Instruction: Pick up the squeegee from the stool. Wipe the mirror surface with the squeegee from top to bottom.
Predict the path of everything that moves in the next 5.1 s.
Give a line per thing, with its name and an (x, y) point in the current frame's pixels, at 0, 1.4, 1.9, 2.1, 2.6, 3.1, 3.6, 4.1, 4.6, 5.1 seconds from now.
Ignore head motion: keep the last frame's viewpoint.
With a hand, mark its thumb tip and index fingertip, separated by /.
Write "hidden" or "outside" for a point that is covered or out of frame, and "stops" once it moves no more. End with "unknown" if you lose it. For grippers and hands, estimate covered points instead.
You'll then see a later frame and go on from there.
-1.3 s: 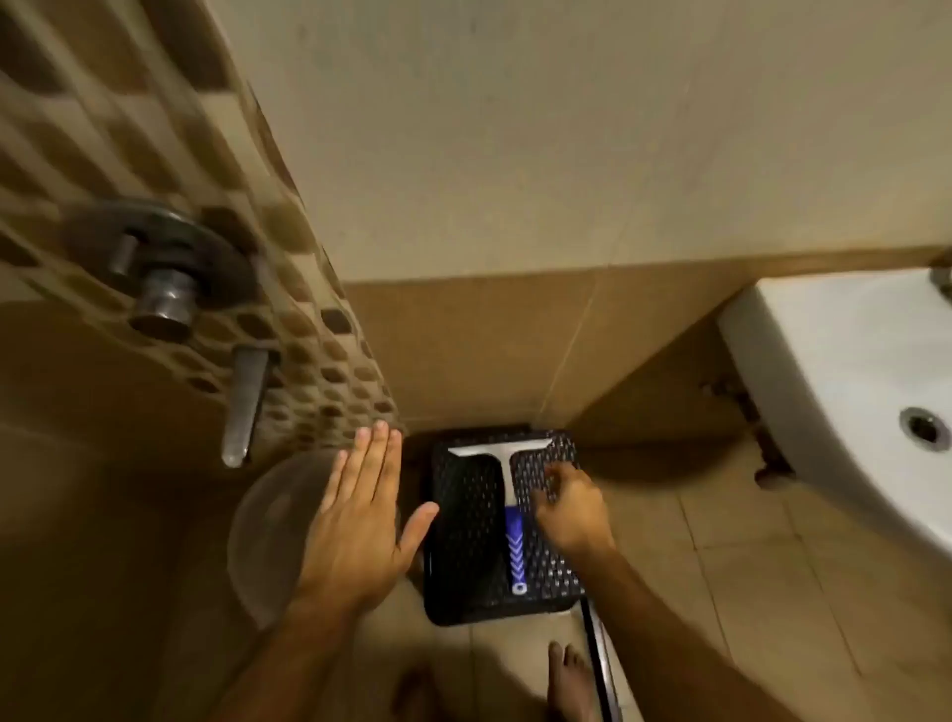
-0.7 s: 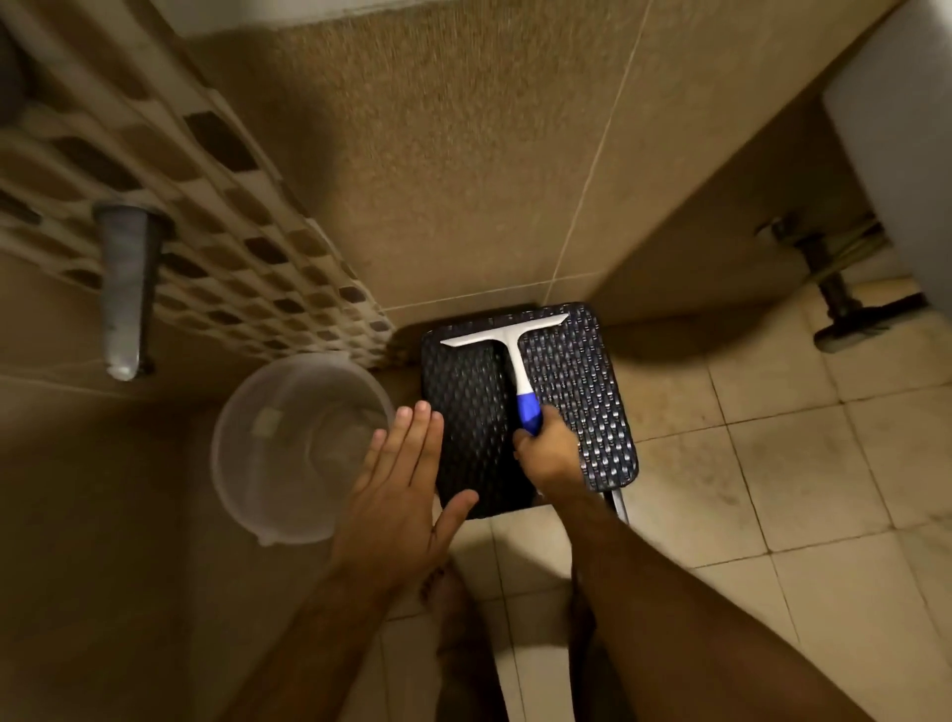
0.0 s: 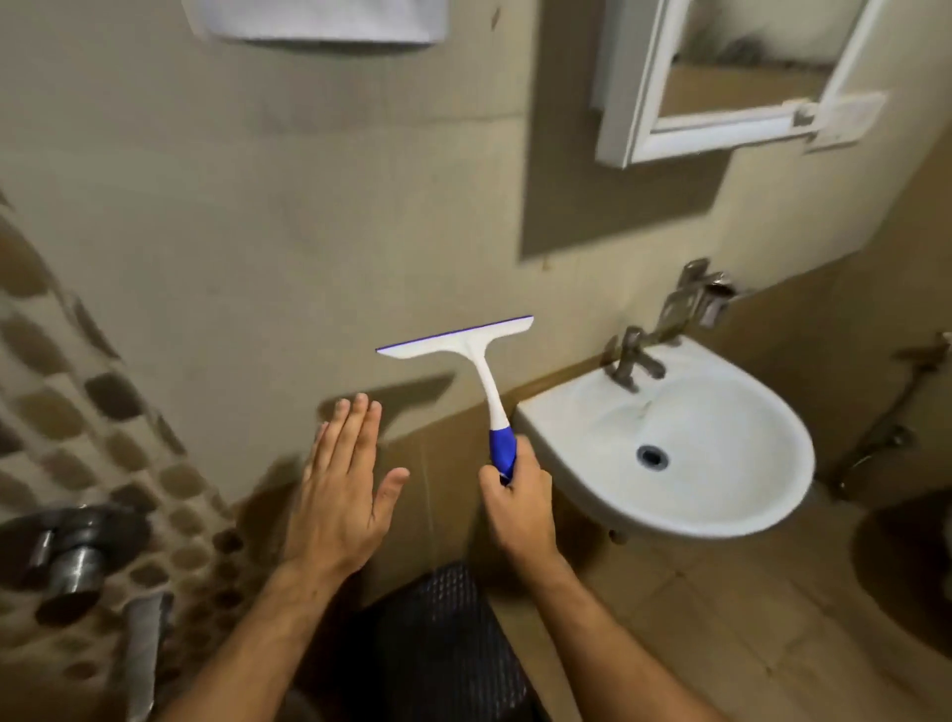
white squeegee with blue handle: (492, 399) outside outside outside outside outside outside outside outside outside
left hand: (401, 460)/(374, 406) outside outside outside outside outside outside outside outside outside
right hand: (487, 469)/(493, 468) outside outside outside outside outside outside outside outside outside

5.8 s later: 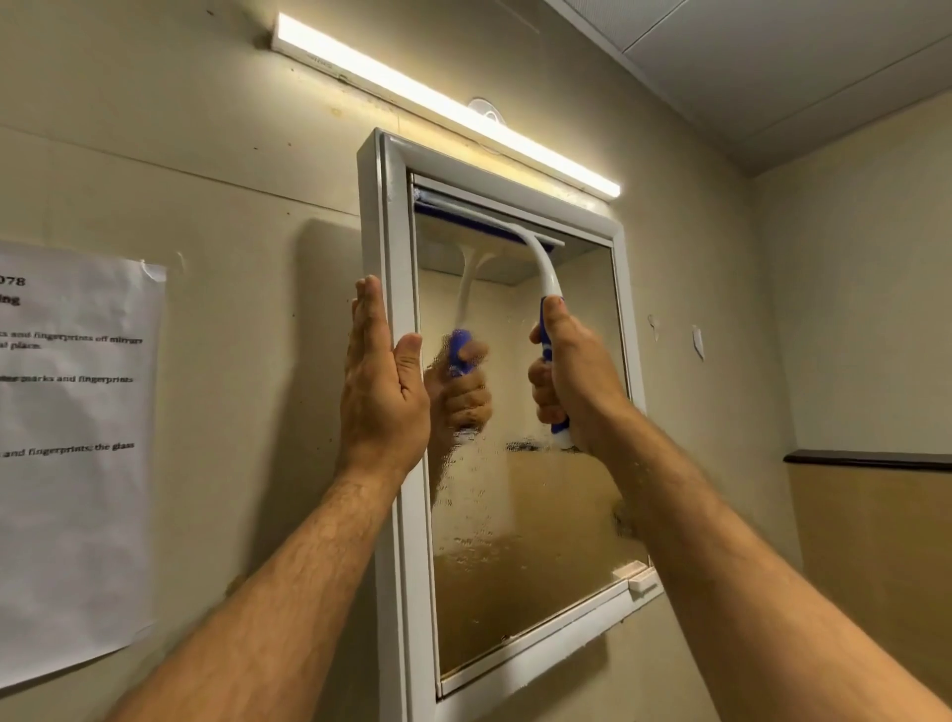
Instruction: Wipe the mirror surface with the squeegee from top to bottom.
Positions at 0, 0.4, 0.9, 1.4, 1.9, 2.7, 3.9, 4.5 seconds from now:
white squeegee with blue handle: (547, 277) (554, 377) (551, 354) (543, 277) (541, 291) (549, 400) (565, 418) (563, 426)
left hand: (413, 330)/(368, 276) (411, 332)/(368, 276) (409, 331)/(364, 277) (409, 332)/(367, 277) (411, 330)/(368, 277) (408, 363)/(365, 309) (405, 366)/(365, 316) (401, 401)/(365, 356)
right hand: (554, 297)/(531, 342) (559, 408)/(539, 449) (556, 382)/(535, 426) (547, 299)/(527, 342) (543, 317)/(519, 354) (552, 436)/(536, 475) (568, 450)/(552, 493) (567, 463)/(553, 503)

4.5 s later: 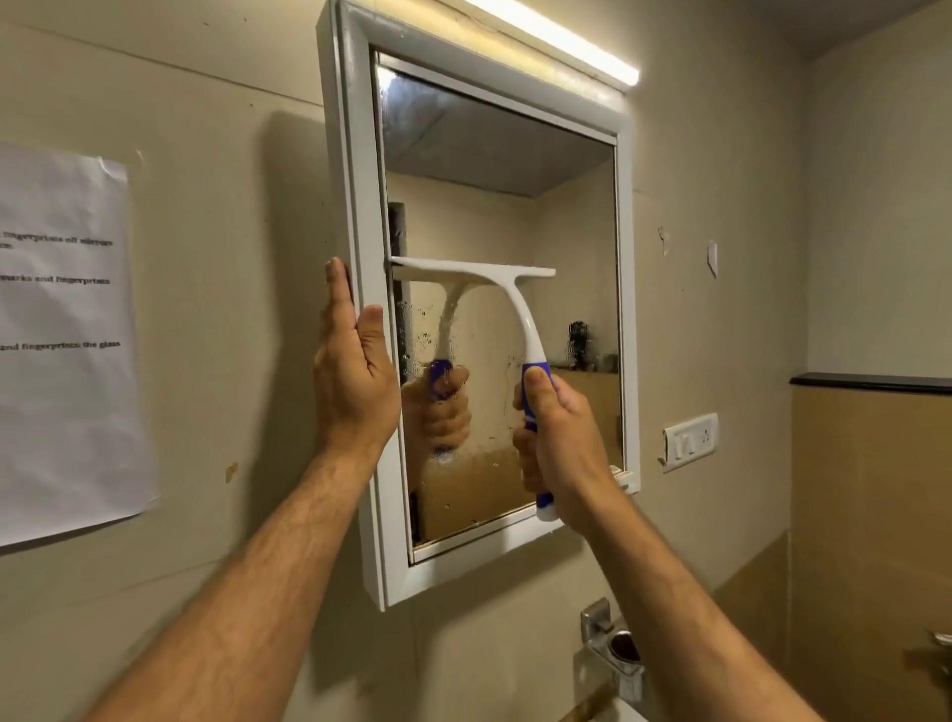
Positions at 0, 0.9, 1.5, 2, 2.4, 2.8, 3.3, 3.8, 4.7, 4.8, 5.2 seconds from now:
white squeegee with blue handle: (530, 333) (531, 414) (534, 427) (539, 484) (540, 539) (539, 521) (536, 510) (536, 509) (556, 564) (551, 540) (556, 581)
left hand: (367, 305)/(332, 260) (367, 314)/(329, 269) (368, 318)/(330, 274) (366, 336)/(331, 293) (371, 338)/(331, 295) (369, 345)/(334, 299) (369, 350)/(334, 306) (369, 364)/(337, 320) (371, 367)/(339, 321) (372, 369)/(339, 322) (374, 400)/(341, 348)
right hand: (531, 369)/(515, 406) (530, 449)/(515, 484) (535, 463)/(521, 499) (540, 525)/(528, 556) (540, 581)/(529, 620) (539, 569)/(528, 607) (538, 554)/(528, 593) (538, 551)/(527, 591) (557, 611)/(552, 652) (555, 586)/(549, 627) (559, 628)/(553, 667)

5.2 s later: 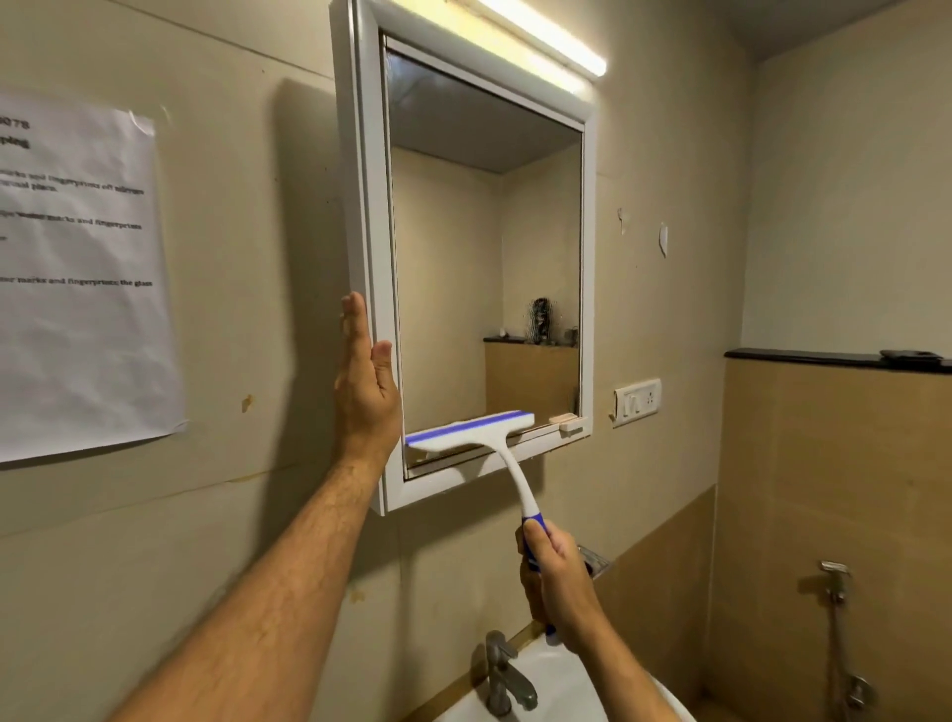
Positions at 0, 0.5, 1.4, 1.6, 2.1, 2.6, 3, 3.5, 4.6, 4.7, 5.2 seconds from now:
white squeegee with blue handle: (524, 490) (526, 466) (502, 153) (500, 158) (523, 156) (544, 173) (558, 267) (555, 318) (567, 371) (567, 345) (567, 364)
left hand: (380, 338)/(351, 294) (382, 328)/(353, 284) (384, 158)/(342, 101) (385, 156)/(344, 98) (390, 161)/(345, 97) (394, 166)/(350, 98) (392, 166)/(352, 107) (388, 169)/(352, 112) (380, 200)/(350, 150) (380, 201)/(353, 151) (397, 204)/(343, 179)
right hand: (526, 523)/(520, 552) (526, 501)/(520, 530) (503, 176)/(481, 206) (500, 183)/(480, 214) (528, 178)/(504, 210) (548, 198)/(523, 238) (559, 288)/(538, 324) (554, 343)/(540, 374) (568, 394)/(563, 428) (569, 369)/(558, 401) (570, 388)/(564, 420)

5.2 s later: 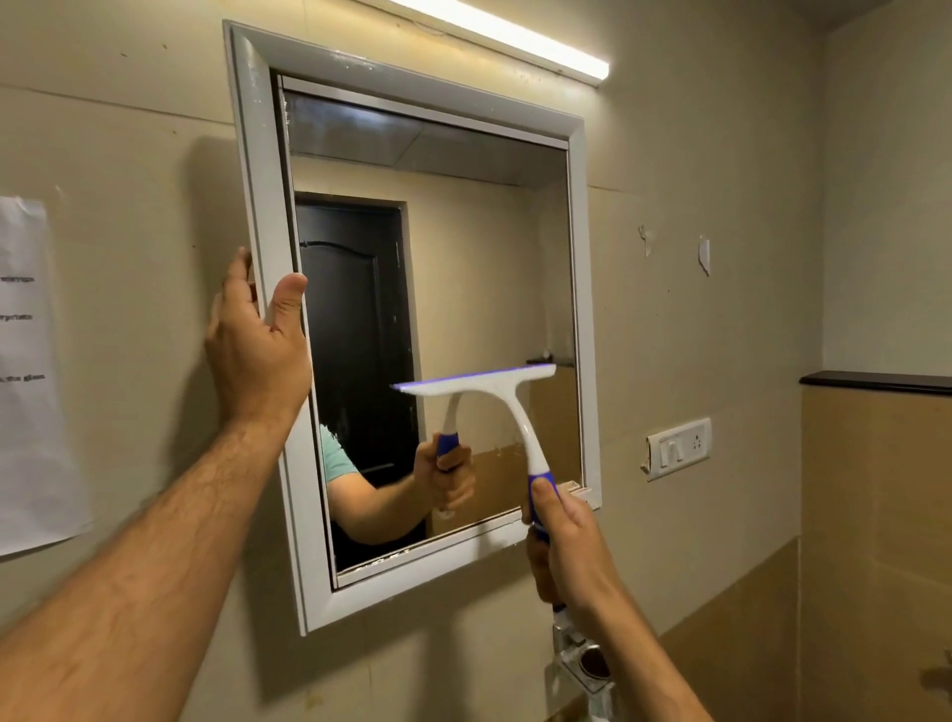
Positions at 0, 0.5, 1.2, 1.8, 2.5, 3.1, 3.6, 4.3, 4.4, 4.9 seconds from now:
white squeegee with blue handle: (533, 445) (523, 486) (507, 463) (459, 466) (431, 211) (420, 186) (424, 243) (435, 332) (438, 348) (448, 423)
left hand: (290, 270)/(237, 244) (286, 278)/(233, 243) (280, 283)/(231, 251) (279, 286)/(235, 256) (278, 289)/(235, 252) (255, 196)/(224, 155) (264, 215)/(228, 173) (247, 227)/(229, 186) stops
right hand: (535, 477)/(527, 520) (524, 522)/(514, 564) (509, 508)/(499, 549) (464, 513)/(454, 552) (440, 246)/(413, 297) (430, 224)/(398, 258) (429, 279)/(408, 318) (436, 371)/(414, 401) (440, 387)/(417, 416) (450, 465)/(428, 486)

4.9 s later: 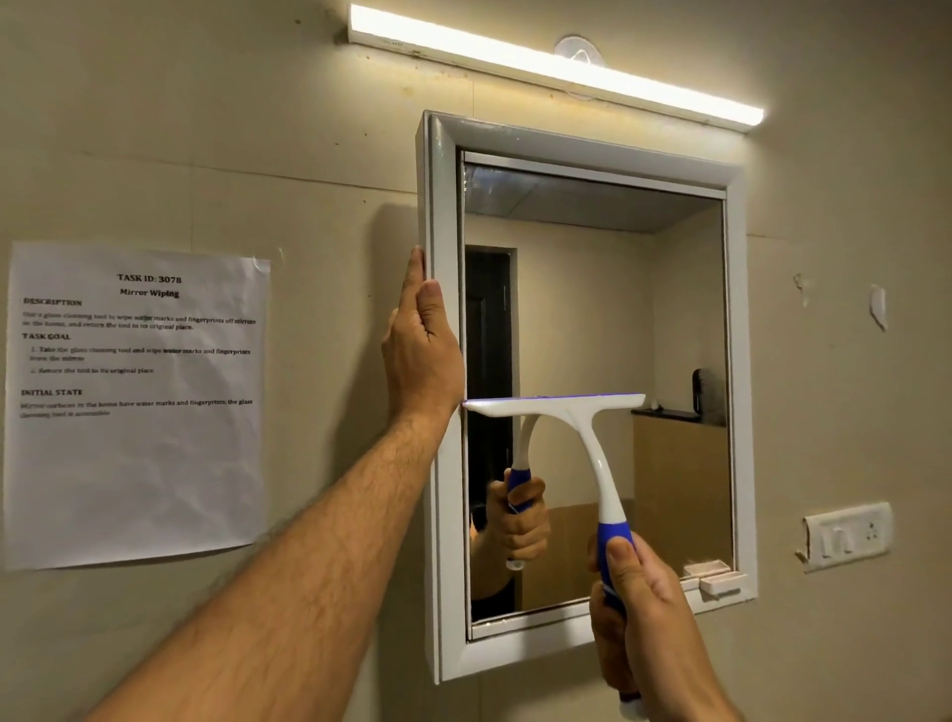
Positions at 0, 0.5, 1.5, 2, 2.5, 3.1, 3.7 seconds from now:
white squeegee with blue handle: (604, 484) (603, 491) (611, 600) (603, 603) (613, 633) (607, 639) (613, 673)
left hand: (429, 285)/(414, 248) (429, 281)/(412, 241) (427, 352)/(409, 309) (424, 352)/(407, 310) (425, 355)/(406, 315) stops
right hand: (611, 531)/(577, 549) (603, 544)/(577, 563) (616, 658)/(597, 692) (599, 686)/(590, 695) (615, 694)/outside outside outside

